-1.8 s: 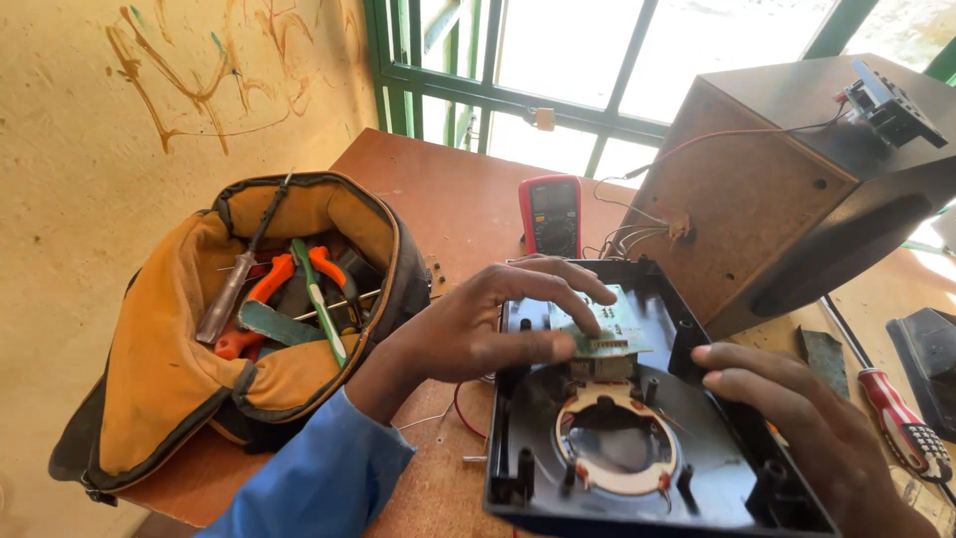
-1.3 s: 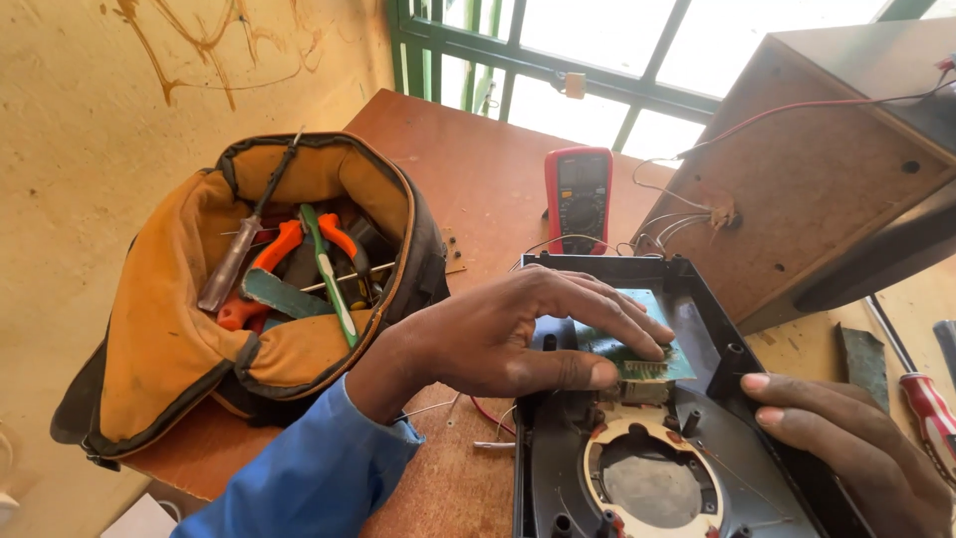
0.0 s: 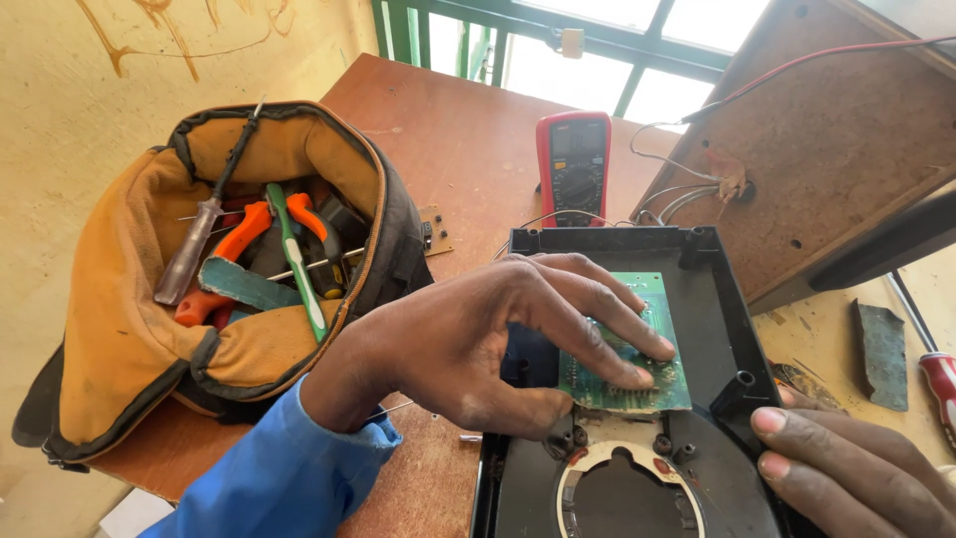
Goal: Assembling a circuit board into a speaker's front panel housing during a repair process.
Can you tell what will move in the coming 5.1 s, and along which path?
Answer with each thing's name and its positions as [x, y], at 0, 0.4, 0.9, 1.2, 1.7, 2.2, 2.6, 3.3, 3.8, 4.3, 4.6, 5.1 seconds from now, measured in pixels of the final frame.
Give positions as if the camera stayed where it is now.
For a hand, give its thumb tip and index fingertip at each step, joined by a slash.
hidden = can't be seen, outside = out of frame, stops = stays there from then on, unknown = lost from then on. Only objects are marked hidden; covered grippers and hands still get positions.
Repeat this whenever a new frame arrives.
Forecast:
black plastic speaker front panel: [627, 403] [637, 388] [622, 399] [647, 391] [620, 405] [610, 410] [604, 403] [608, 407] [610, 405] [613, 407] [609, 406] [602, 409]
rectangular green circuit board with control shafts: [624, 342] [632, 348] [614, 352] [652, 349] [607, 341] [596, 347] [596, 349] [590, 347] [592, 357] stops
left hand: [581, 412]/[650, 394] [611, 446]/[643, 340] [617, 447]/[677, 284] [664, 447]/[699, 267] [616, 437]/[650, 271] [610, 421]/[633, 289] [607, 418]/[630, 297] [607, 405]/[621, 297] [606, 427]/[624, 305] [614, 420]/[621, 294] [610, 430]/[624, 297] [601, 427]/[630, 314]
right hand: [776, 531]/[762, 451] [707, 494]/[681, 491] [673, 517]/[647, 492] [657, 535]/[635, 513] [701, 435]/[723, 356] [686, 441]/[667, 371] [676, 429]/[673, 372] [680, 427]/[666, 381] [678, 430]/[664, 386] [679, 429]/[665, 384] [677, 430]/[662, 384] [670, 440]/[650, 398]

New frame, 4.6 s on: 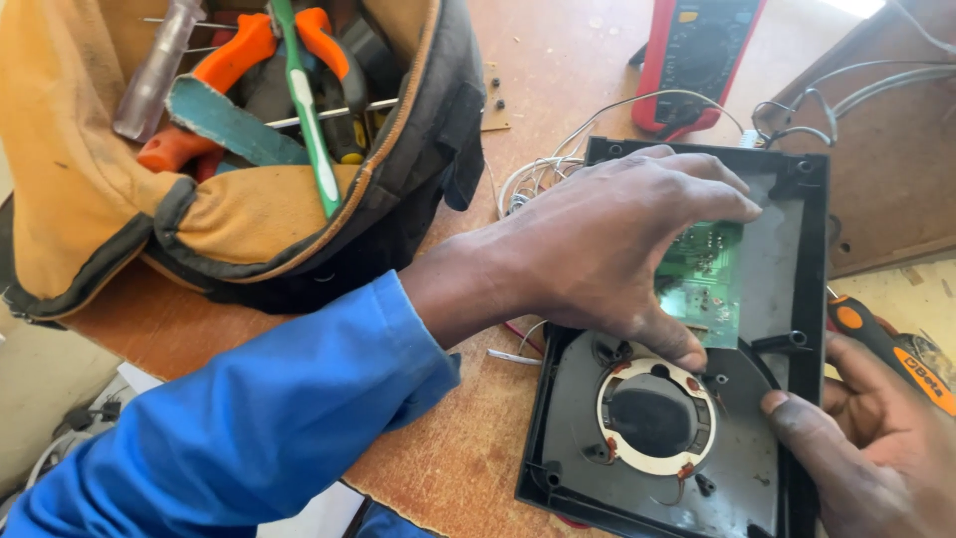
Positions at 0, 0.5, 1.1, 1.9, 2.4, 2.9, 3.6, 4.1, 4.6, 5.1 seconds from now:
black plastic speaker front panel: [680, 344] [670, 346] [671, 348] [696, 371] [695, 366] [690, 365] [700, 376] [673, 366] [739, 324] [757, 303]
rectangular green circuit board with control shafts: [696, 281] [697, 282] [688, 284] [705, 291] [705, 285] [709, 275] [733, 256] [727, 272] [823, 270] [839, 285]
left hand: [695, 378]/[760, 209] [680, 372]/[761, 234] [699, 377]/[741, 240] [712, 352]/[705, 252] [688, 348]/[737, 233] [694, 336]/[742, 227] [709, 306]/[755, 232] [687, 324]/[768, 245] [743, 353]/[949, 161] [798, 378]/outside
right hand: [769, 388]/[756, 329] [756, 397]/[736, 344] [756, 397]/[734, 355] [806, 408]/[773, 350] [801, 403]/[768, 346] [791, 396]/[753, 341] [807, 357]/[752, 284] [789, 390]/[736, 325] [764, 460]/[850, 344] [790, 483]/[860, 342]

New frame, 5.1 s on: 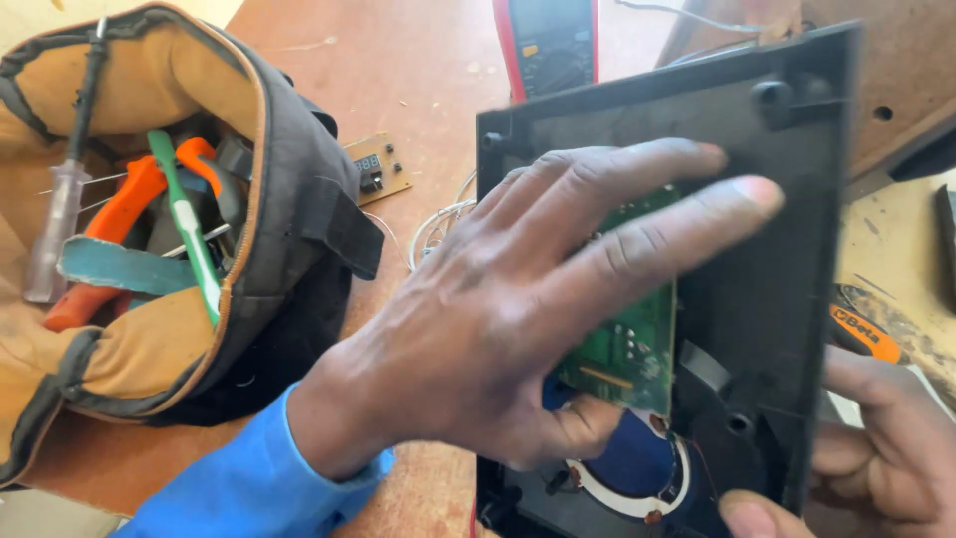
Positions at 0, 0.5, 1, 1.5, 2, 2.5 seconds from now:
black plastic speaker front panel: [657, 306] [647, 311] [637, 316] [628, 321] [619, 321] [596, 332]
rectangular green circuit board with control shafts: [624, 314] [644, 351] [654, 348] [664, 346] [644, 327] [613, 316]
left hand: [621, 408]/[739, 198] [620, 462]/[737, 229] [665, 420]/[769, 195] [652, 359]/[757, 198] [639, 363]/[736, 241] [598, 401]/[690, 244]

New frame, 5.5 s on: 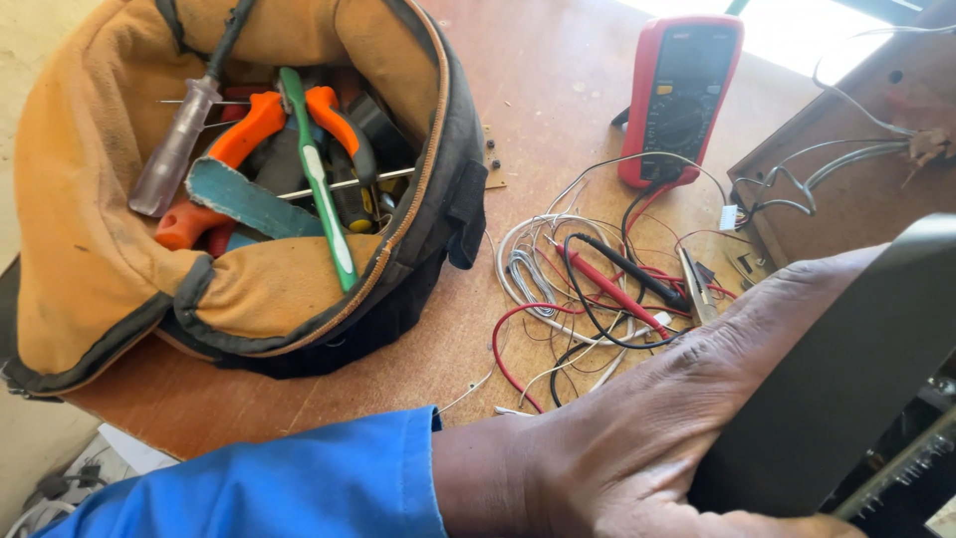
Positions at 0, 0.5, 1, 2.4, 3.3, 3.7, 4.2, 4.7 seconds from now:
black plastic speaker front panel: [844, 411] [847, 397] [818, 404] [793, 408] [799, 409] [790, 399] [791, 383] [798, 399]
rectangular green circuit board with control shafts: hidden [853, 420] [820, 400] [762, 308] [769, 317] [774, 316] [786, 323] [784, 323]
left hand: [833, 518]/[922, 268] [834, 475]/[918, 281] [824, 422]/[889, 325] [672, 203]/[757, 232] [677, 212]/[764, 240] [691, 214]/[745, 251] [695, 236]/[756, 293] [687, 231]/[691, 300]

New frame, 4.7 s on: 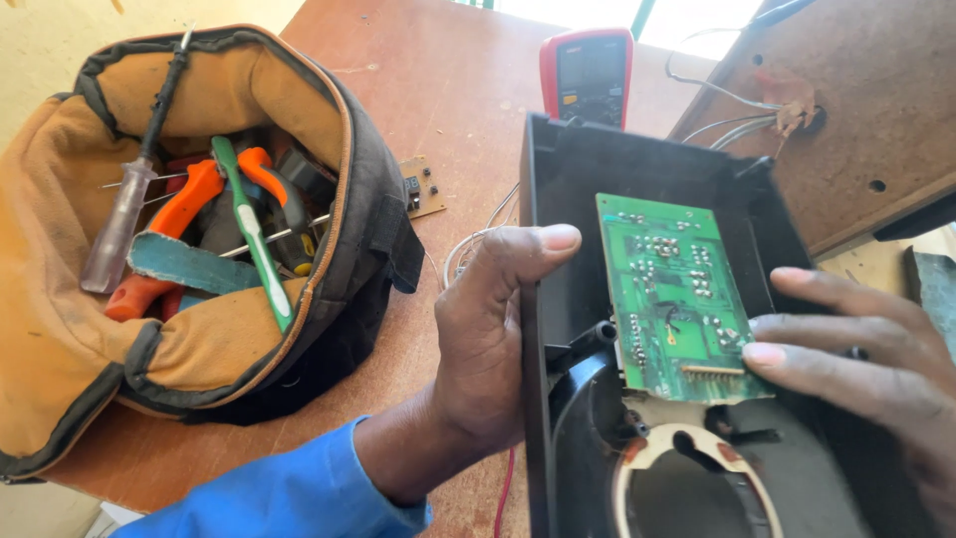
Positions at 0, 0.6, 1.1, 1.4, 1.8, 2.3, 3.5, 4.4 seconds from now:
black plastic speaker front panel: [680, 366] [722, 406] [719, 409] [725, 405] [718, 401] [694, 372] [696, 350] [703, 402]
rectangular green circuit board with control shafts: [675, 299] [688, 314] [681, 317] [687, 317] [682, 314] [695, 316] [696, 326] [679, 318]
left hand: [560, 232]/[569, 293] [564, 239]/[647, 286] [580, 246]/[680, 256] [579, 246]/[687, 262] [567, 241]/[610, 302] [570, 256]/[653, 295] [565, 308]/[581, 333] [583, 248]/[655, 278]
right hand: [858, 424]/[760, 352] [949, 393]/[791, 353] [878, 377]/[773, 351] [919, 397]/[788, 355] [892, 419]/[778, 350] [821, 512]/[758, 385] outside/[727, 403] [814, 355]/[740, 345]

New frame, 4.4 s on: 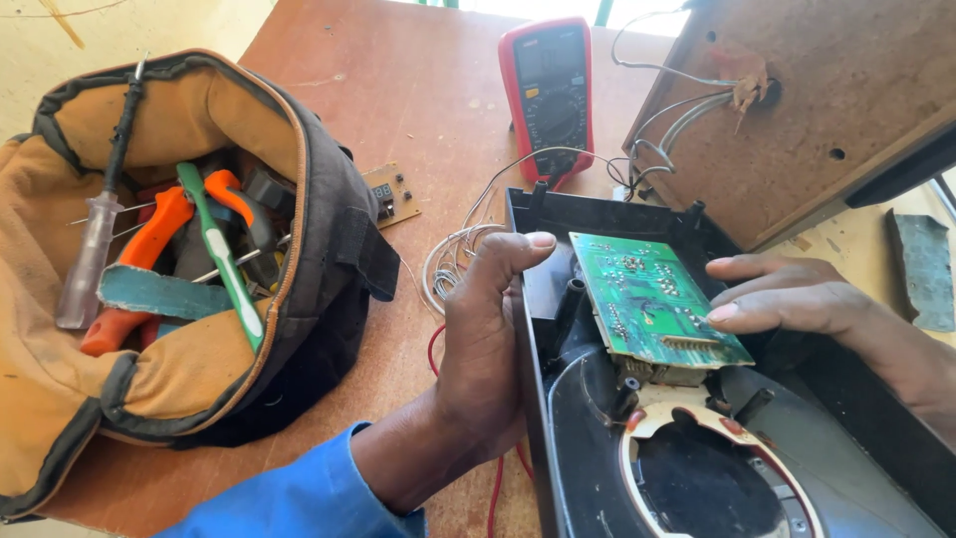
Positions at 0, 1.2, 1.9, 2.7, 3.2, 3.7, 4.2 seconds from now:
black plastic speaker front panel: [680, 381] [614, 363] [621, 388] [519, 268] [523, 297] [534, 302] [534, 302]
rectangular green circuit board with control shafts: [654, 299] [633, 302] [660, 329] [860, 310] [781, 337] [739, 344] [620, 203]
left hand: [543, 238]/[616, 262] [615, 279]/[653, 210] [619, 351]/[655, 236] [439, 169]/[457, 179] [507, 172]/[479, 103] [756, 414]/[727, 380] [585, 221]/[566, 225]
right hand: [786, 325]/[716, 321] [639, 377]/[684, 250] [618, 333]/[667, 251] [886, 224]/[746, 245] [787, 270]/[749, 311] [738, 299]/[704, 300] [621, 376]/[639, 374]

